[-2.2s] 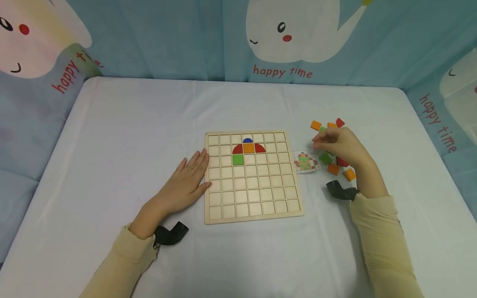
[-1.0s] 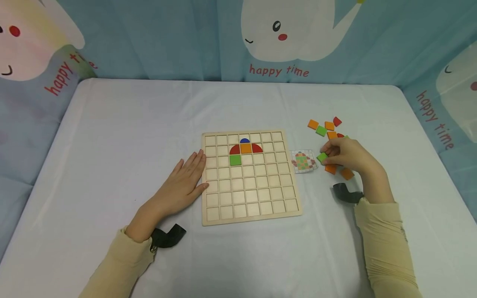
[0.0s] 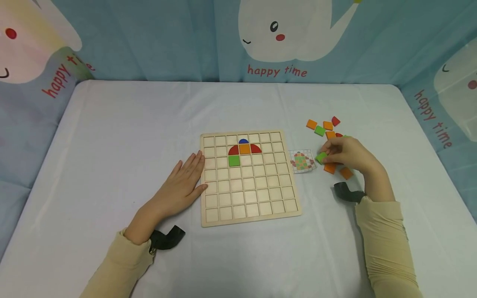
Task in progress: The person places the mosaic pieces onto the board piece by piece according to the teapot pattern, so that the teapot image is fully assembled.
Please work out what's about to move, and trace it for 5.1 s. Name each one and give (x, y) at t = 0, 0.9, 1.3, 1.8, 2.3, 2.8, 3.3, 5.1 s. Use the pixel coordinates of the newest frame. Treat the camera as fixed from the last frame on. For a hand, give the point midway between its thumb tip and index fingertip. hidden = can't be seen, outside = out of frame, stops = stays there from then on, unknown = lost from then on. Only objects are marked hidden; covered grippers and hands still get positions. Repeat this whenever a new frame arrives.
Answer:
green square tile: (321, 157) (303, 146) (280, 148) (252, 155) (247, 158) stops
right hand: (320, 158) (304, 144) (278, 146) (251, 154) (245, 156) (244, 157) (254, 149) (327, 144)

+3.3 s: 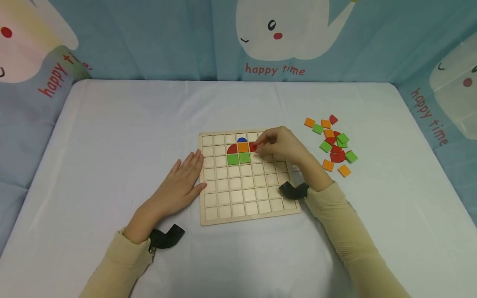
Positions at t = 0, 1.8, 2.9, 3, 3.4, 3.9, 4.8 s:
green square tile: (326, 147) (326, 147) (322, 149) (322, 149) (321, 150) (323, 150) (283, 142)
right hand: (252, 148) (325, 142) (318, 150) (318, 150) (318, 151) (320, 150) (283, 141)

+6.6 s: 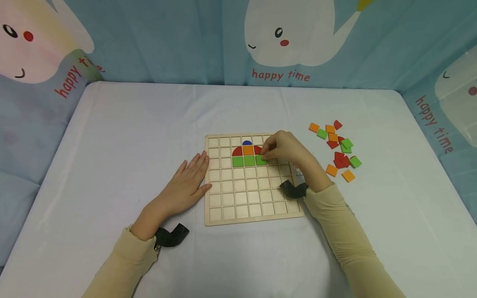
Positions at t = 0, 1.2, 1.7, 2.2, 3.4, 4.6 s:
red quarter-circle tile: (339, 156) (339, 156) (339, 156) (334, 156) (329, 154) (322, 150)
right hand: (257, 158) (319, 146) (337, 150) (332, 153) (325, 154) (321, 152)

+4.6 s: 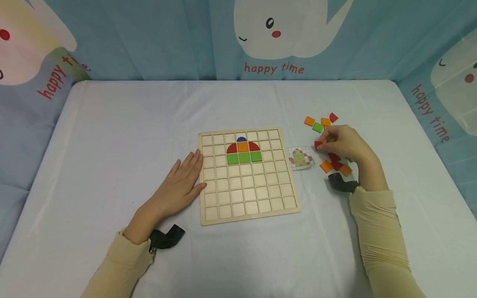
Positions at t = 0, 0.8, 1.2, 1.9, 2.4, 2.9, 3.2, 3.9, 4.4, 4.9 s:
red quarter-circle tile: (318, 145) (280, 147) (273, 151) (269, 154) stops
right hand: (317, 146) (279, 147) (271, 151) (267, 155) (269, 151) (295, 135) (307, 134) (316, 129) (312, 119) (308, 123)

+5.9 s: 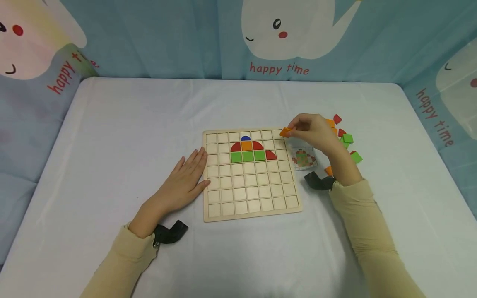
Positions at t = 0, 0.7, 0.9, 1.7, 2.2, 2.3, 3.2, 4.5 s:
orange square tile: (285, 132) (250, 155) (243, 163) (238, 169) stops
right hand: (285, 131) (249, 153) (243, 162) (237, 167) (236, 166) (236, 166) (298, 139) (349, 132)

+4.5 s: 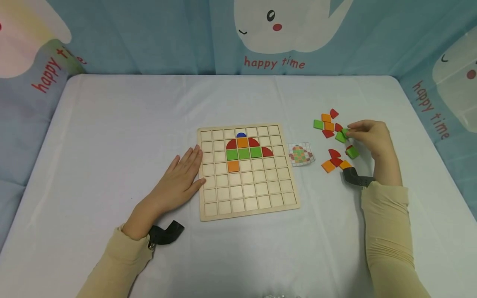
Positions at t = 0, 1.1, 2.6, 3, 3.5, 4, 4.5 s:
green square tile: (346, 132) (344, 128) (280, 146) (260, 154) (248, 162) (247, 164) (245, 165)
right hand: (345, 127) (343, 124) (278, 143) (259, 153) (246, 159) (244, 160) (241, 163)

